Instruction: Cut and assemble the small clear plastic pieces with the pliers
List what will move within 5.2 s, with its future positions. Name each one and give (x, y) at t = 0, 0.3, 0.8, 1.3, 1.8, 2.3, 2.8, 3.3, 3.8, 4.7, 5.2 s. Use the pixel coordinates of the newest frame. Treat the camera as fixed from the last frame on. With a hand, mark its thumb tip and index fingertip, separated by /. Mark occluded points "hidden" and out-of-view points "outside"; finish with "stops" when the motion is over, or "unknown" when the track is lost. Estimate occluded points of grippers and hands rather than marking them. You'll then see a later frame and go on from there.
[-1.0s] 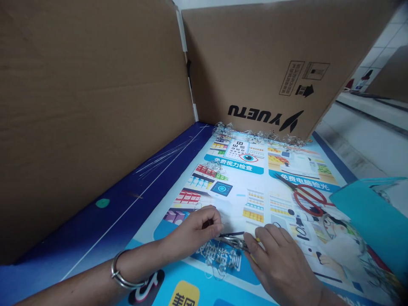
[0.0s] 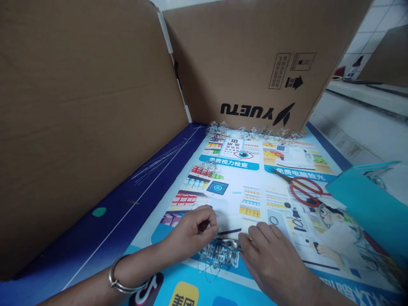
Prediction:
yellow-handled pliers: (240, 246) (239, 246) (239, 247) (239, 245) (229, 240) (229, 245) (239, 260) (247, 249) (244, 247) stops
left hand: (215, 227)/(213, 232) (216, 224)/(211, 228) (220, 229)/(217, 223) (220, 229)/(218, 223) (220, 229)/(219, 225) (219, 230)/(224, 224) (221, 232)/(222, 228) (220, 231)/(220, 230) (220, 232)/(220, 232) stops
right hand: (247, 251)/(241, 239) (248, 252)/(240, 240) (249, 254)/(240, 241) (248, 250)/(239, 237) (242, 248)/(228, 233) (241, 255)/(229, 238) (243, 267)/(237, 249) (252, 253)/(246, 242) (252, 252)/(243, 239) (248, 248)/(243, 239) (248, 249)/(243, 241)

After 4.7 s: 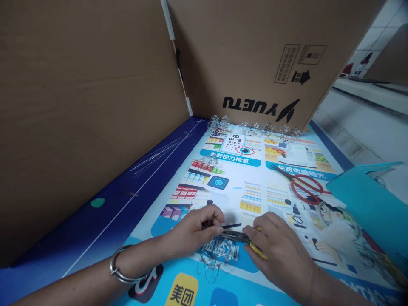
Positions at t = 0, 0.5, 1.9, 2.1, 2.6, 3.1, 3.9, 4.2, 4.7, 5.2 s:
left hand: (222, 228)/(222, 227) (221, 228)/(223, 228) (220, 219)/(218, 222) (219, 219)/(219, 221) (219, 219)/(219, 221) (218, 220)/(219, 221) stops

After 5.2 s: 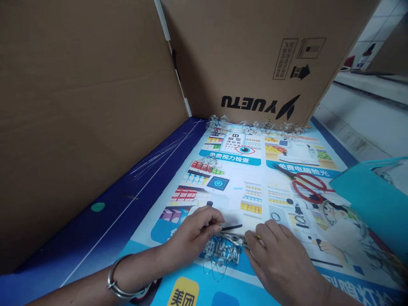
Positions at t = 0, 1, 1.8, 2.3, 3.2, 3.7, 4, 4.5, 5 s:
yellow-handled pliers: (245, 242) (243, 242) (243, 239) (243, 239) (241, 240) (251, 243) (255, 246) (259, 242) (262, 239)
wired cluster of clear plastic pieces: (218, 252) (216, 253) (217, 253) (218, 251) (216, 250) (213, 248) (213, 248) (213, 250) (211, 247)
left hand: (219, 224)/(221, 227) (220, 223)/(221, 221) (218, 224)/(221, 228) (218, 222)/(217, 222) (218, 222)/(218, 223) (216, 220)/(219, 217) (217, 224)/(220, 221) (219, 226)/(219, 224) (216, 222)/(217, 219)
right hand: (252, 249)/(247, 237) (250, 247)/(244, 236) (250, 242)/(244, 234) (248, 244)/(244, 235) (252, 244)/(243, 234) (257, 249)/(250, 236) (260, 251)/(253, 236) (261, 253)/(256, 231) (263, 247)/(258, 227)

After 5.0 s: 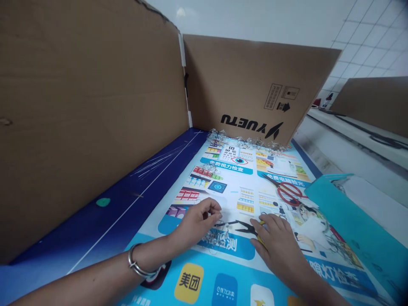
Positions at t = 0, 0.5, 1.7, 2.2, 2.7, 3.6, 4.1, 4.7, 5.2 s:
wired cluster of clear plastic pieces: (215, 235) (216, 237) (222, 241) (220, 244) (221, 250) stops
left hand: (220, 214)/(220, 212) (218, 213)/(219, 211) (223, 222)/(227, 222) (224, 226)/(230, 224) (223, 235)/(237, 236) (223, 231)/(231, 229) (222, 232)/(228, 231) (224, 234)/(229, 234) (223, 232)/(224, 232)
right hand: (255, 237)/(251, 221) (228, 251)/(220, 235) (235, 251)/(228, 245) (234, 255)/(228, 250) (233, 255)/(226, 251) (237, 252)/(229, 250) (242, 253)/(228, 249) (235, 243)/(232, 239) (236, 240)/(233, 235)

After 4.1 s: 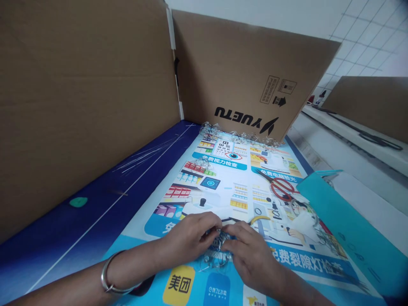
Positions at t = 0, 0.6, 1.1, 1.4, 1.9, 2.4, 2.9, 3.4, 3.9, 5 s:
wired cluster of clear plastic pieces: (216, 251) (216, 253) (216, 252) (219, 251) (219, 251) (217, 251) (217, 252) (218, 251) (217, 250) (211, 239)
left hand: (215, 231)/(222, 230) (217, 233)/(222, 233) (216, 231)/(217, 230) (219, 230)/(219, 230) (214, 230)/(215, 235) (216, 231)/(218, 234) (216, 232)/(218, 234) (214, 233)/(218, 239) (214, 227)/(215, 231) (209, 218)/(212, 223)
right hand: (236, 251)/(222, 249) (229, 242)/(226, 238) (229, 238)/(226, 234) (233, 236)/(229, 233) (231, 237)/(225, 234) (230, 238)/(224, 234) (230, 238)/(224, 232) (229, 238)/(224, 236) (228, 240)/(223, 233) (251, 234)/(250, 225)

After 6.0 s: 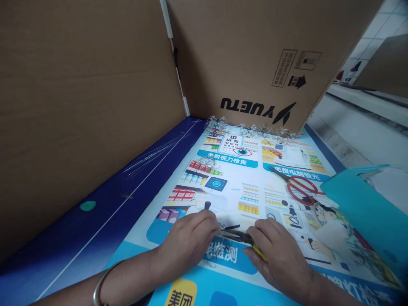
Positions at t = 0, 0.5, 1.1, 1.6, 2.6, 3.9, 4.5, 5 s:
yellow-handled pliers: (249, 240) (248, 239) (248, 243) (246, 244) (249, 246) (250, 253) (254, 246) (253, 243)
wired cluster of clear plastic pieces: (214, 249) (213, 249) (213, 257) (215, 256) (219, 259) (225, 260) (223, 257) (222, 253)
left hand: (214, 228)/(219, 230) (211, 232)/(220, 231) (212, 240)/(220, 242) (214, 245)/(222, 246) (213, 238)/(215, 243) (215, 239)/(213, 248) (215, 233)/(215, 239) (215, 231)/(217, 236)
right hand: (247, 250)/(245, 236) (248, 248)/(247, 235) (250, 251)/(249, 236) (255, 253)/(249, 240) (248, 255)/(251, 239) (267, 264)/(254, 246) (251, 250)/(253, 248) (251, 251)/(248, 238)

